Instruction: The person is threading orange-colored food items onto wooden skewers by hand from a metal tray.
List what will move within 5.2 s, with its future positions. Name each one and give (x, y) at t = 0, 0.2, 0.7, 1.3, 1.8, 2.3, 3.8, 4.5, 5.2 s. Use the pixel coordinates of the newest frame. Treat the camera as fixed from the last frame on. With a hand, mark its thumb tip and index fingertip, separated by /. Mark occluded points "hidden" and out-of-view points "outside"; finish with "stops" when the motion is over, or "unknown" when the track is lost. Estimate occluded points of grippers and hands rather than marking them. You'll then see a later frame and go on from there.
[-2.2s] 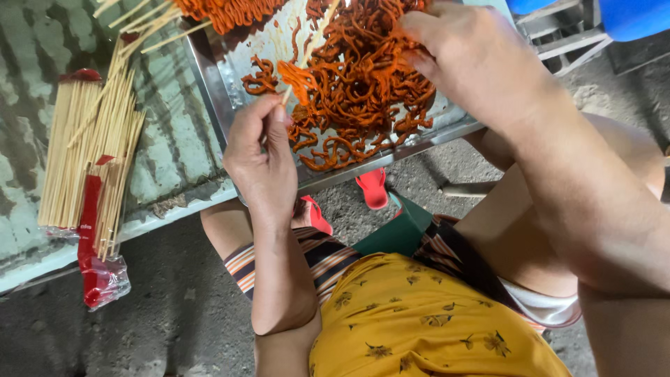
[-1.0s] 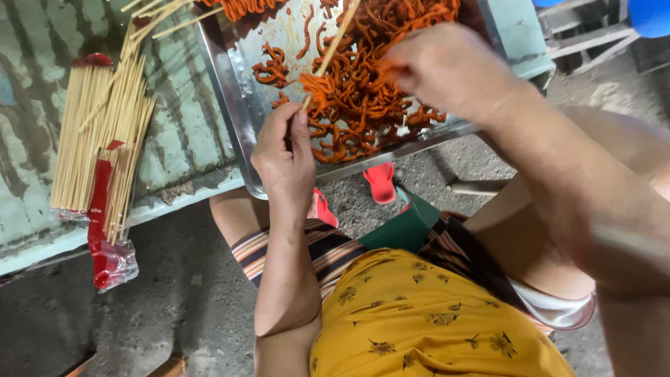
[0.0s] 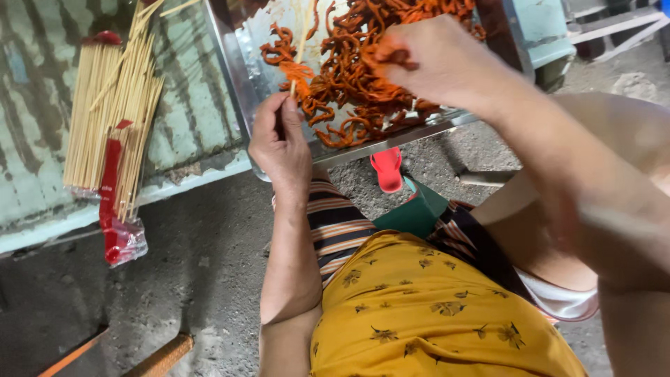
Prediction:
wooden skewer with orange food: (303, 40) (301, 49) (305, 54) (306, 53) (307, 48) (353, 54) (355, 67) (348, 61) (344, 67)
orange food strand: hidden hidden hidden hidden (361, 65) (398, 23) (380, 42) (375, 29) (371, 29)
left hand: (291, 101)/(290, 96) (289, 104)/(288, 99) (292, 104)/(289, 98) (292, 106)/(292, 101) (290, 112)/(289, 107) (309, 128)/(301, 119) (307, 138)/(305, 128) (304, 134)/(299, 124) (303, 136)/(299, 127)
right hand: (380, 73)/(377, 57) (398, 80)/(391, 71) (390, 94)/(394, 75) (340, 138)/(338, 130) (359, 67)/(350, 59) (405, 3)/outside (386, 26)/(379, 22) (405, 4)/(394, 2) (404, 10)/outside

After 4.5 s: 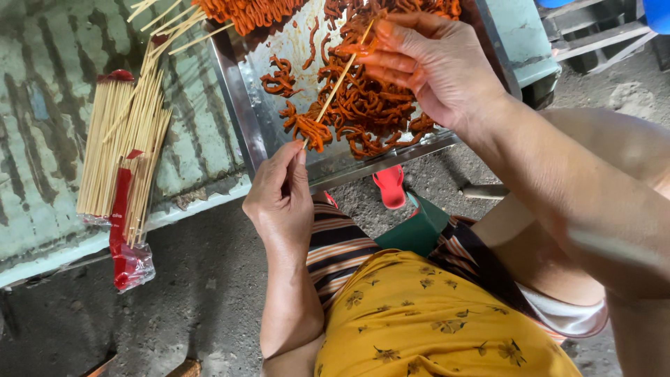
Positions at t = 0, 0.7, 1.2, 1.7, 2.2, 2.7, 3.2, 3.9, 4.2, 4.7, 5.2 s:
wooden skewer with orange food: (339, 82) (335, 88) (333, 91) (332, 94) (329, 96) (330, 99) (332, 99) (330, 82) (333, 84) (334, 84) (339, 86)
left hand: (300, 152)/(295, 142) (298, 154)/(294, 145) (294, 153)/(290, 144) (286, 160)/(280, 152) (286, 160)/(279, 152) (286, 162)/(279, 151) (285, 159)/(279, 148) (289, 153)/(283, 146) stops
right hand: (391, 27)/(381, 24) (389, 32)/(384, 17) (369, 54)/(361, 35) (364, 64)/(345, 45) (388, 39)/(375, 26) (389, 27)/(382, 20) (388, 38)/(380, 27) (388, 29)/(380, 34) (389, 26)/(379, 18) (395, 17)/(393, 15) (397, 24)/(391, 12)

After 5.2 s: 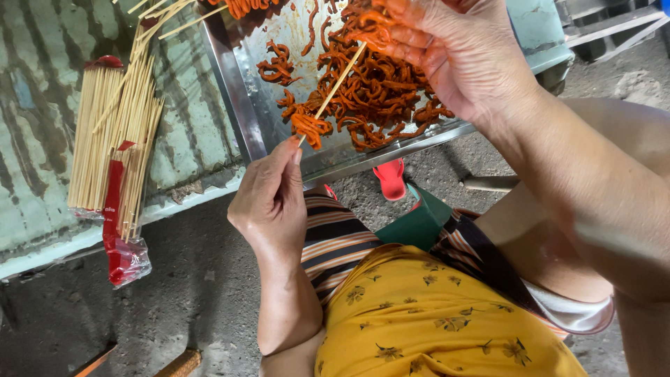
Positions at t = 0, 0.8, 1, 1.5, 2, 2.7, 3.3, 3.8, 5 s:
wooden skewer with orange food: (343, 76) (361, 62) (359, 62) (329, 41) (312, 33) (306, 39) stops
orange food strand: (370, 25) (344, 85) (340, 87) hidden hidden hidden hidden hidden hidden
left hand: (295, 151)/(289, 140) (323, 130)/(317, 117) (323, 127)/(316, 116) (301, 92)/(297, 81) (301, 78)/(298, 72) (291, 89)/(286, 81) (287, 88)/(282, 80) (285, 94)/(279, 86) (281, 95)/(278, 89)
right hand: (409, 8)/outside (366, 73)/(356, 64) (361, 78)/(349, 68) (435, 67)/(432, 53) (416, 108)/(421, 93) (451, 50)/(450, 40) (414, 99)/(412, 83) (473, 58)/(457, 57) (419, 43)/(418, 36)

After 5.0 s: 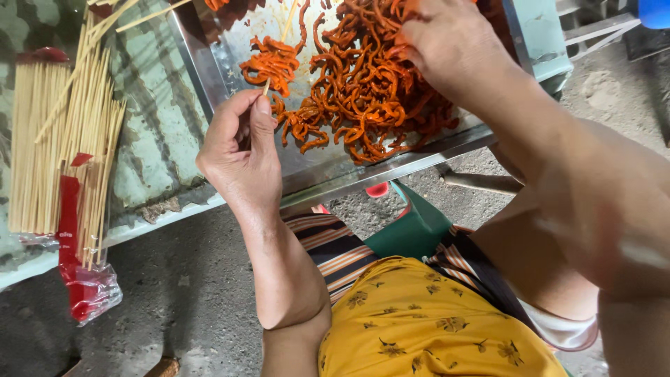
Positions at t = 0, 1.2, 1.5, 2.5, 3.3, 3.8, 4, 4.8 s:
wooden skewer with orange food: (283, 40) (319, 49) (322, 51) (318, 65) (320, 71) (323, 65) (318, 62) (362, 102)
orange food strand: hidden hidden hidden hidden hidden (404, 98) (419, 82) (401, 75)
left hand: (262, 100)/(258, 93) (288, 119)/(282, 111) (294, 116)/(287, 109) (289, 127)/(285, 121) (295, 125)/(289, 118) (295, 119)/(291, 114) (290, 127)/(285, 122) (312, 162)/(308, 152)
right hand: (408, 45)/(406, 38) (401, 77)/(397, 64) (426, 78)/(402, 62) (409, 122)/(403, 105) (408, 118)/(405, 104) (412, 103)/(408, 85) (414, 86)/(409, 72) (410, 45)/(397, 40)

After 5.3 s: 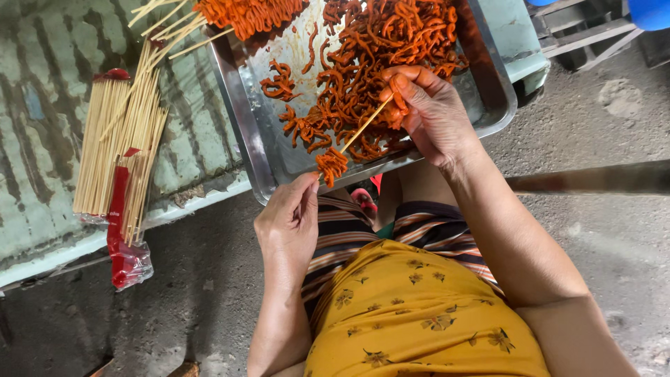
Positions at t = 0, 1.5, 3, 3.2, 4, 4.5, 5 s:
orange food strand: (395, 103) (388, 101) (390, 113) (393, 114) (381, 105) (387, 109) (384, 115)
left hand: (316, 184)/(313, 175) (316, 180)/(313, 171) (303, 181)/(301, 171) (305, 180)/(303, 171) (300, 185)/(297, 175) (306, 185)/(301, 177) (312, 187)/(309, 178)
right hand: (404, 80)/(394, 73) (415, 93)/(409, 86) (405, 108)/(399, 99) (401, 111)/(398, 103) (412, 94)/(404, 84) (412, 96)/(407, 86) (402, 106)/(396, 99)

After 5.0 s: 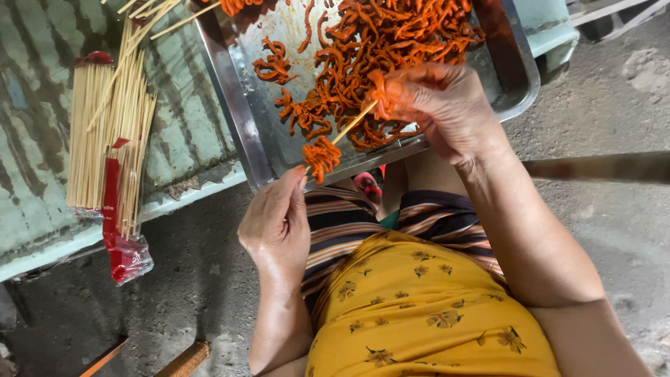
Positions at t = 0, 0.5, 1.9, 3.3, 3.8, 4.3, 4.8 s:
wooden skewer with orange food: (353, 124) (372, 98) (319, 91) (299, 132) stops
orange food strand: (382, 96) (349, 123) hidden hidden hidden hidden hidden
left hand: (303, 179)/(299, 170) (311, 165)/(306, 155) (287, 160)/(280, 156) (384, 195)/(381, 185) (382, 192)/(380, 184) (380, 192)/(379, 184) (378, 195)/(375, 187)
right hand: (402, 85)/(395, 77) (360, 117)/(357, 101) (390, 129)/(401, 116) (392, 118)/(405, 114) stops

